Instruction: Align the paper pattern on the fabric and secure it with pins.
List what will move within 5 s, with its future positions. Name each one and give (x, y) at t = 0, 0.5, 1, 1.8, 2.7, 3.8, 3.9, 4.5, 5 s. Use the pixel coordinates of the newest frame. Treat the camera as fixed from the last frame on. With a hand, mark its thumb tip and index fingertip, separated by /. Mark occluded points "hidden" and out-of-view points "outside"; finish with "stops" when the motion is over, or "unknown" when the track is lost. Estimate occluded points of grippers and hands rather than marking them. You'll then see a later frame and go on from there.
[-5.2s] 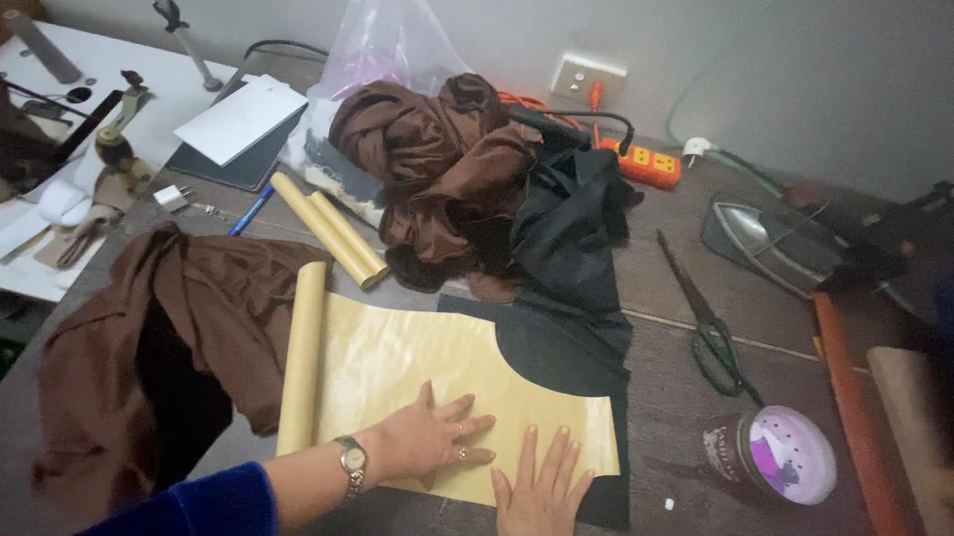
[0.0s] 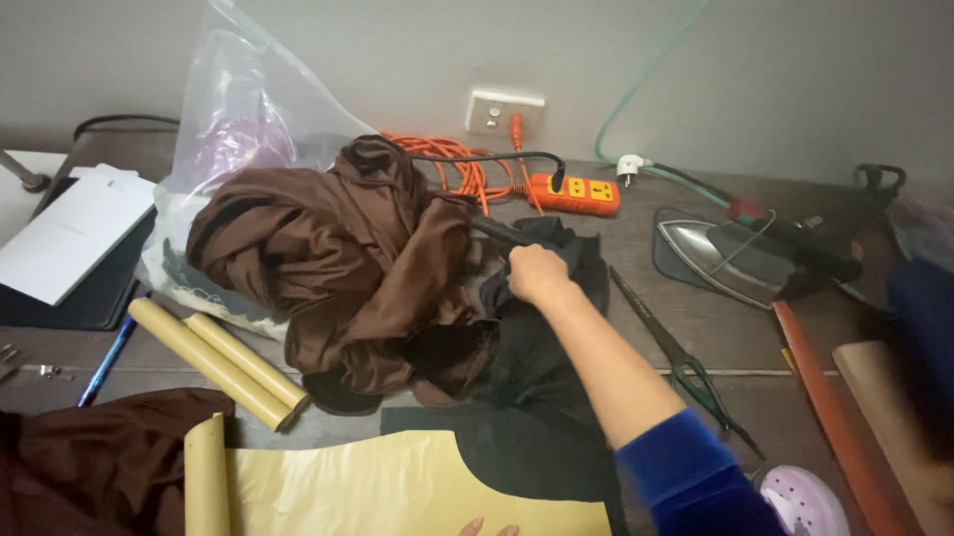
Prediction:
dark brown wooden block: hidden hidden hidden (663, 285) (454, 529) outside stops
right hand: (517, 278)/(522, 274) (450, 259)/(447, 236) (459, 242)/(463, 219) (695, 346)/(715, 285) outside/(522, 519) outside outside outside outside

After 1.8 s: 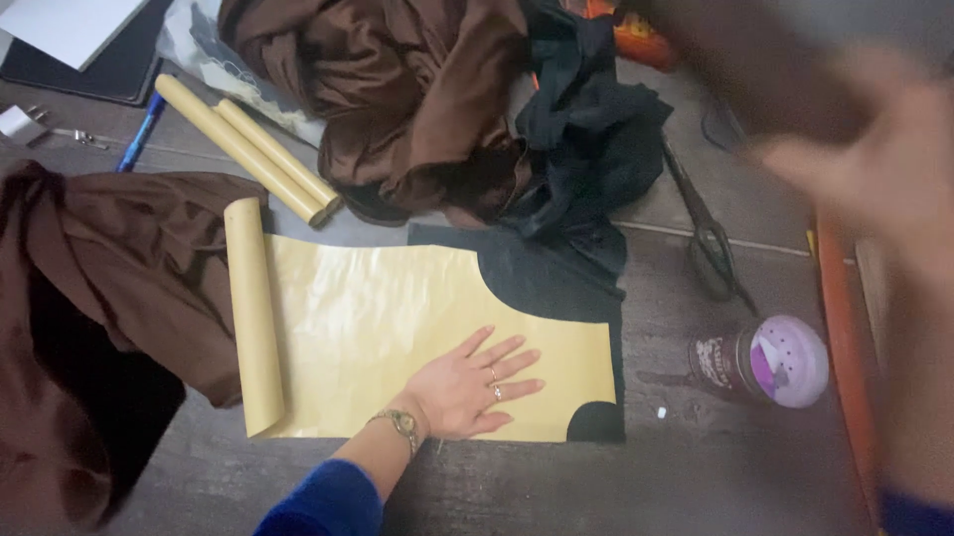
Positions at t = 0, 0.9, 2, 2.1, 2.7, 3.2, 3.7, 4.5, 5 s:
dark brown wooden block: (745, 63) (472, 317) (473, 347) stops
yellow paper pattern with curled end: (410, 339) (410, 339) (410, 339) (410, 339) (390, 317) (395, 316) (402, 316) stops
left hand: (512, 421)/(543, 386) (507, 411)/(539, 379) (504, 418)/(520, 408) (504, 418)/(522, 405) (491, 435)/(527, 421) (406, 424)/(421, 413) (382, 429)/(388, 420) (387, 439)/(397, 427) (387, 442)/(400, 427)
right hand: (753, 151)/(795, 85) (534, 367)/(532, 323) (553, 419)/(538, 405) (555, 442)/(534, 423) (559, 467)/(559, 430) stops

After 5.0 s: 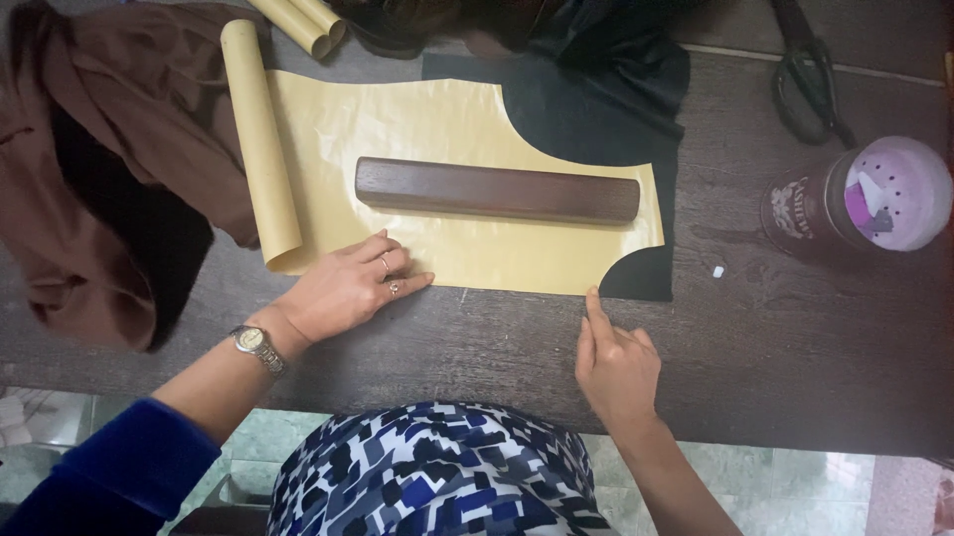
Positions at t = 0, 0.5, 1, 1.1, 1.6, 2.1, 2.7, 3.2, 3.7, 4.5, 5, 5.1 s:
left hand: (407, 290)/(422, 281) (399, 285)/(414, 280) (392, 290)/(409, 278) (398, 284)/(407, 274) (381, 291)/(401, 275) (366, 284)/(388, 270) (364, 280)/(388, 268) (365, 280)/(388, 268) (375, 291)/(388, 271) (431, 279)/(445, 271) (491, 286)/(508, 284) (526, 288)/(545, 283)
right hand: (591, 324)/(593, 297) (591, 325)/(593, 298) (591, 325)/(592, 300) (584, 320)/(587, 298) (529, 227)/(524, 167) (523, 221)/(531, 171) (517, 222)/(528, 172) (516, 222)/(530, 172) (519, 224)/(532, 173) (515, 227)/(526, 170) (637, 229)/(631, 232) (606, 284)/(598, 276)

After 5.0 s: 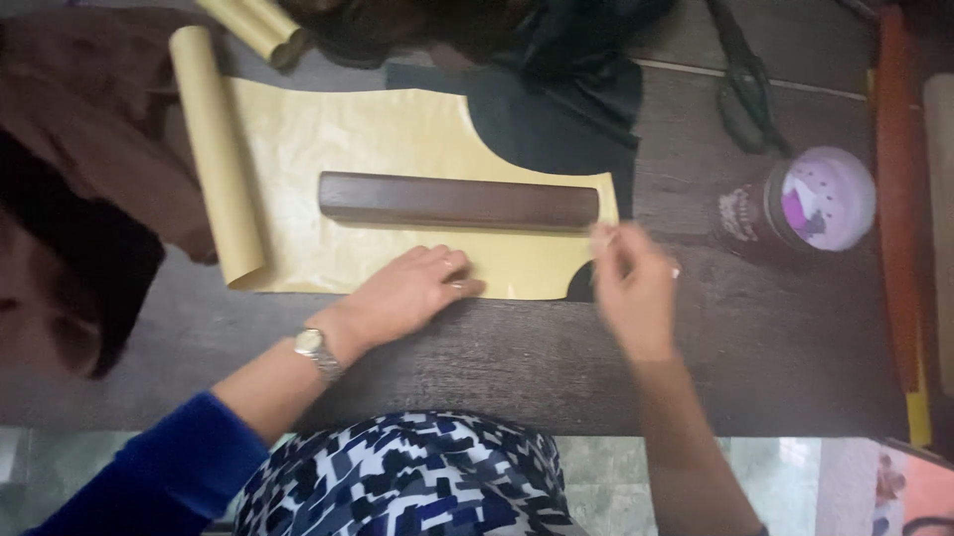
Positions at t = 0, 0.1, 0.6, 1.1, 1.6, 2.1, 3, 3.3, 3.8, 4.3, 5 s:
left hand: (459, 296)/(476, 294) (493, 297)/(512, 292) (507, 302)/(545, 299) (512, 311)/(515, 312) (449, 282)/(468, 273) (359, 290)/(376, 274) (341, 288)/(364, 280) (343, 295)/(368, 283) (339, 285)/(354, 271) (247, 230)/(129, 168) (282, 233)/(239, 175)
right hand: (597, 238)/(592, 241) (570, 291)/(562, 283) (548, 343)/(548, 312) (550, 279)/(535, 261) (478, 249)/(476, 228) (470, 233)/(466, 175) stops

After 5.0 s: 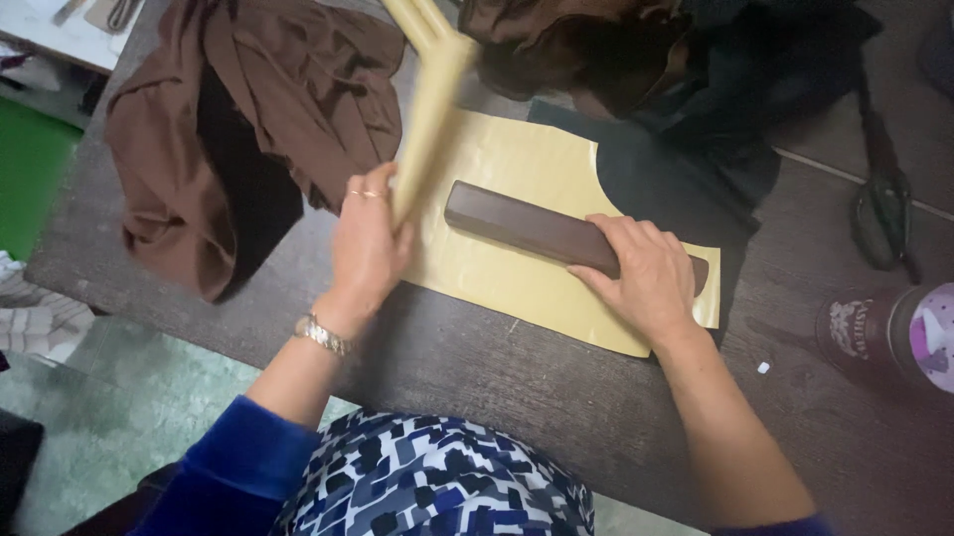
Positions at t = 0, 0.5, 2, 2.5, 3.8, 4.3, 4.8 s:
left hand: (406, 226)/(389, 167) (436, 227)/(395, 155) (421, 230)/(402, 203) (423, 230)/(402, 207) (453, 303)/(459, 299) (410, 202)/(359, 163) (431, 226)/(404, 205)

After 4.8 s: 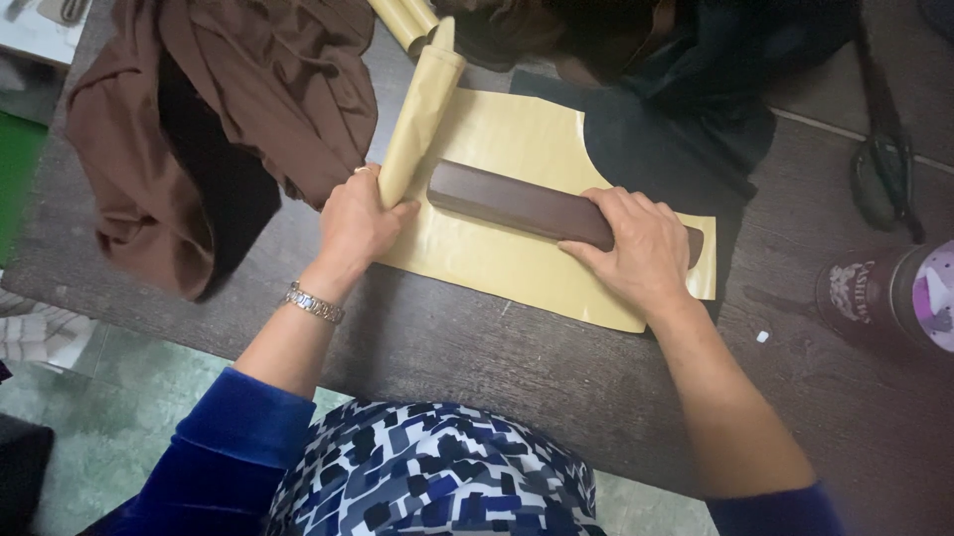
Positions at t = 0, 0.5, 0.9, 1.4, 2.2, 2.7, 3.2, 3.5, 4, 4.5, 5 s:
left hand: (415, 208)/(386, 187) (415, 203)/(392, 185) (417, 202)/(392, 186) (445, 291)/(450, 282) (458, 297)/(476, 287) (596, 329)/(613, 322) (604, 334)/(616, 328) (586, 329)/(608, 328) (433, 287)/(449, 277) (449, 275)/(448, 273) (453, 280)/(447, 276)

